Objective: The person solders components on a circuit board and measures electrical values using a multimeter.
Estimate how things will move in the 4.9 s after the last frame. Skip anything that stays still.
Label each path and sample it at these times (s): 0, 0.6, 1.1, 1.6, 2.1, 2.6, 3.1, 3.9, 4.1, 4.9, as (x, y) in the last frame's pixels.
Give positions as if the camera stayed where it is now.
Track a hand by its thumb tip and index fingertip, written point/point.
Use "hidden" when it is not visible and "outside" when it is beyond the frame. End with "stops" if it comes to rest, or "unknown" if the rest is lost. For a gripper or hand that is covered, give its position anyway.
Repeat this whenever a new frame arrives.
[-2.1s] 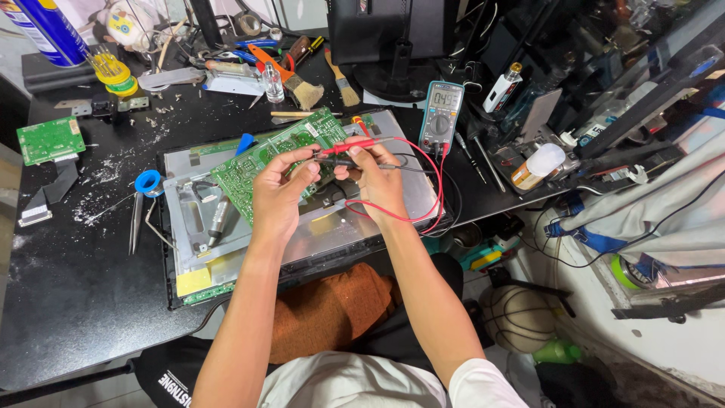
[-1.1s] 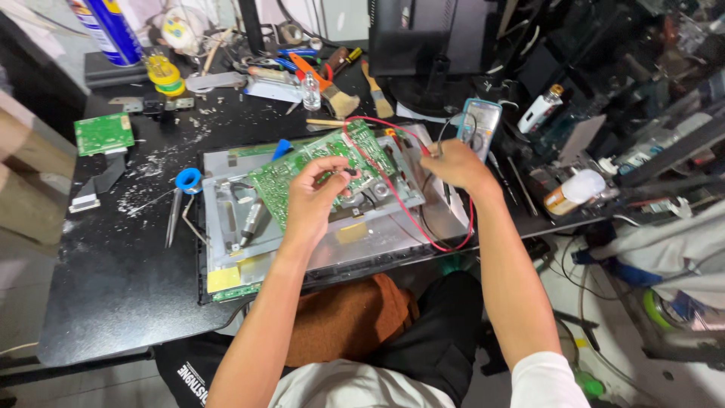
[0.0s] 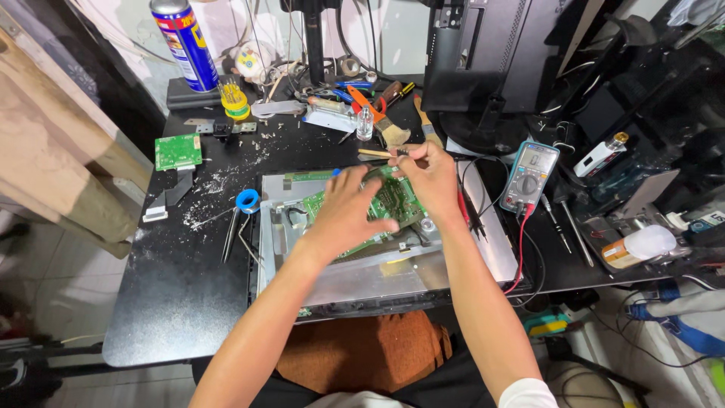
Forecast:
large green and orange circuit board: (368, 204) (365, 198) (310, 163) (259, 163) (193, 144) (156, 137) (152, 142) (150, 157) (145, 160) (122, 174)
small black electronic component: (402, 153) (423, 143) (413, 135) (360, 147) (334, 209) (352, 164) (342, 175) (276, 230) (270, 224) (207, 248)
left hand: (394, 228)/(378, 180) (376, 240)/(379, 177) (330, 209)/(314, 135) (290, 200)/(262, 143) (197, 137)/(207, 111) (103, 140)/(170, 108) (101, 151)/(163, 116) (99, 162)/(160, 125) (97, 164)/(158, 126) (77, 190)/(122, 139)
right hand: (403, 157)/(408, 157) (422, 146)/(422, 141) (413, 139)/(413, 135) (361, 151)/(362, 150) (336, 213)/(336, 211) (352, 167)/(355, 162) (345, 180)/(347, 173) (281, 237)/(278, 228) (277, 224)/(278, 217) (208, 252)/(212, 246)

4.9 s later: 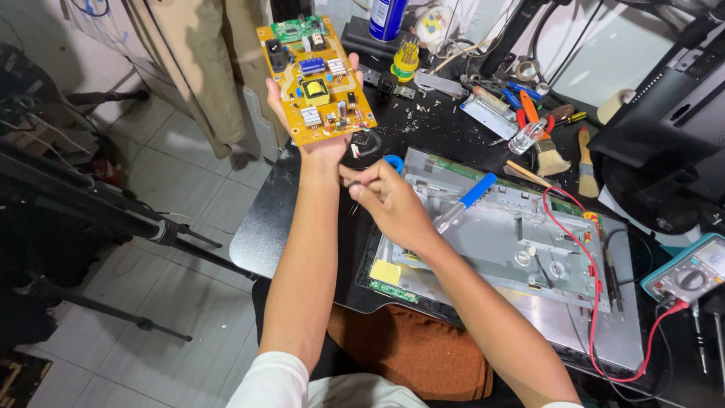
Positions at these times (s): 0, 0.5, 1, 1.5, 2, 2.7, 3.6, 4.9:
large green and orange circuit board: (316, 79) (363, 72) (451, 113) (462, 123) (466, 129) (465, 131) (466, 133) (458, 144)
small black electronic component: (353, 184) (381, 181) (517, 132) (518, 132) (509, 132) (506, 133) (502, 134) hidden
left hand: (265, 78)/(321, 44) (307, 65)/(374, 44) (409, 80)/(478, 90) (420, 89)/(488, 106) (427, 97)/(488, 117) (428, 101)/(483, 119) (431, 102)/(483, 124) (435, 101)/(486, 126)
right hand: (354, 188)/(358, 183) (383, 186)/(382, 179) (515, 139)/(529, 129) (515, 142)/(528, 133) (509, 143)/(516, 134) (508, 144)/(515, 135) (505, 146)/(511, 135) (506, 141)/(500, 139)

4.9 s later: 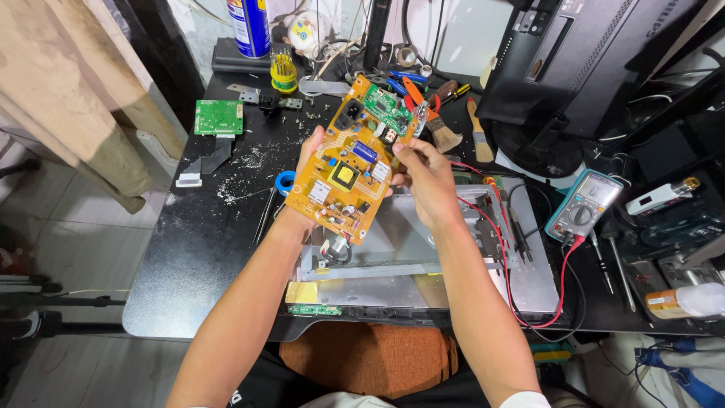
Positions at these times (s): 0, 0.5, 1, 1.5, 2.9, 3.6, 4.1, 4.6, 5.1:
large green and orange circuit board: (356, 159) (355, 161) (358, 162) (358, 164) (356, 154) (380, 156) (420, 203) (404, 207) (407, 218)
left hand: (318, 124)/(375, 136) (318, 125)/(375, 138) (322, 125)/(381, 139) (323, 125)/(381, 143) (317, 130)/(377, 137) (368, 167)/(394, 144) (431, 249)/(421, 174) (435, 248)/(409, 171) (423, 220)/(397, 175)
right hand: (399, 145)/(396, 144) (400, 147)/(398, 146) (399, 146)/(395, 153) (397, 148)/(395, 153) (414, 140)/(403, 142) (450, 131)/(432, 134) (461, 168)/(452, 166) (476, 158)/(456, 171) (448, 174)/(446, 169)

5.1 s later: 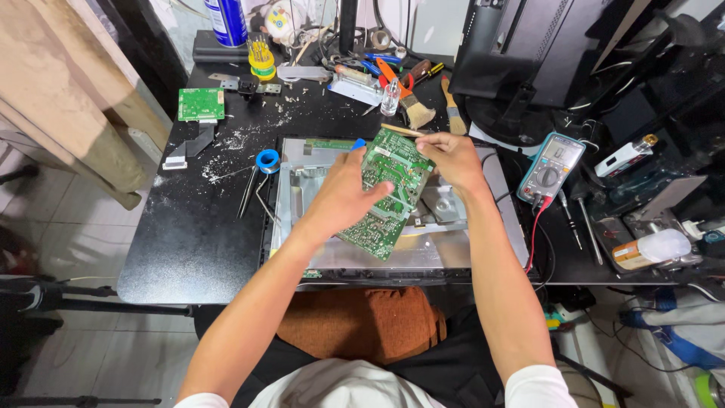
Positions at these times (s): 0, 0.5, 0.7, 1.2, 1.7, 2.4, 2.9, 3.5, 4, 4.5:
blue-handled soldering iron: hidden hidden hidden outside outside outside outside (559, 110) (420, 95) (421, 105)
left hand: (391, 188)/(365, 146) (352, 162)/(351, 149) (362, 149)/(360, 135) (590, 170)/(592, 157) outside outside outside (372, 99)/(381, 90) (263, 144)/(280, 132) (270, 164)/(282, 150)
right hand: (419, 147)/(418, 142) (422, 141)/(425, 139) (438, 138)/(441, 142) (664, 150)/(656, 148) outside outside outside (563, 113)/(570, 102) (439, 93)/(435, 86) (438, 96)/(431, 90)

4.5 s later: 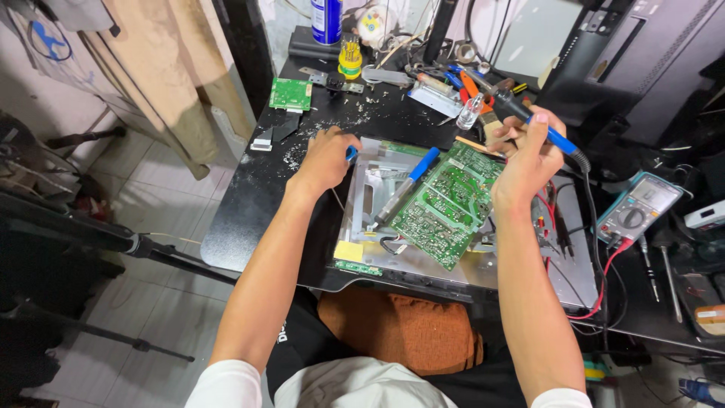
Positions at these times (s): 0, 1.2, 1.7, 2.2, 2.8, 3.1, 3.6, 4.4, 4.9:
blue-handled soldering iron: (535, 122) (515, 127) (512, 130) (553, 117) (547, 133) (531, 144) (525, 147) stops
blue spool of solder wire: (350, 153) (424, 140) (423, 147) (403, 140) (389, 139) (389, 143) (390, 146) (393, 148) (395, 149)
left hand: (344, 159)/(359, 148) (446, 145)/(447, 135) (448, 149)/(446, 147) (429, 137)/(432, 130) (418, 145)/(413, 142) (419, 151)/(408, 145) (422, 152)/(407, 149) (425, 155)/(409, 151) (426, 157)/(411, 152)
right hand: (545, 115)/(534, 107) (478, 132)/(497, 129) (477, 132)/(493, 133) (540, 128)/(544, 117) (550, 137)/(534, 135) (534, 142)/(538, 137) (527, 144)/(535, 145) stops

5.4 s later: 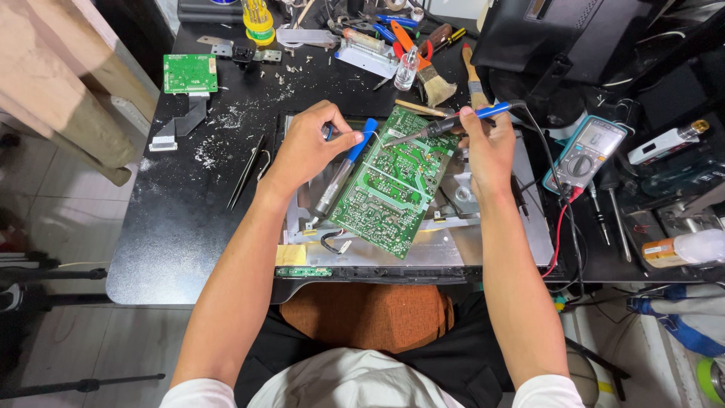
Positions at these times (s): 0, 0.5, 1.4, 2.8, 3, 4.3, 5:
left hand: (361, 139)/(343, 136) (360, 140)/(343, 137) (362, 140)/(345, 136) (356, 147)/(358, 139) stops

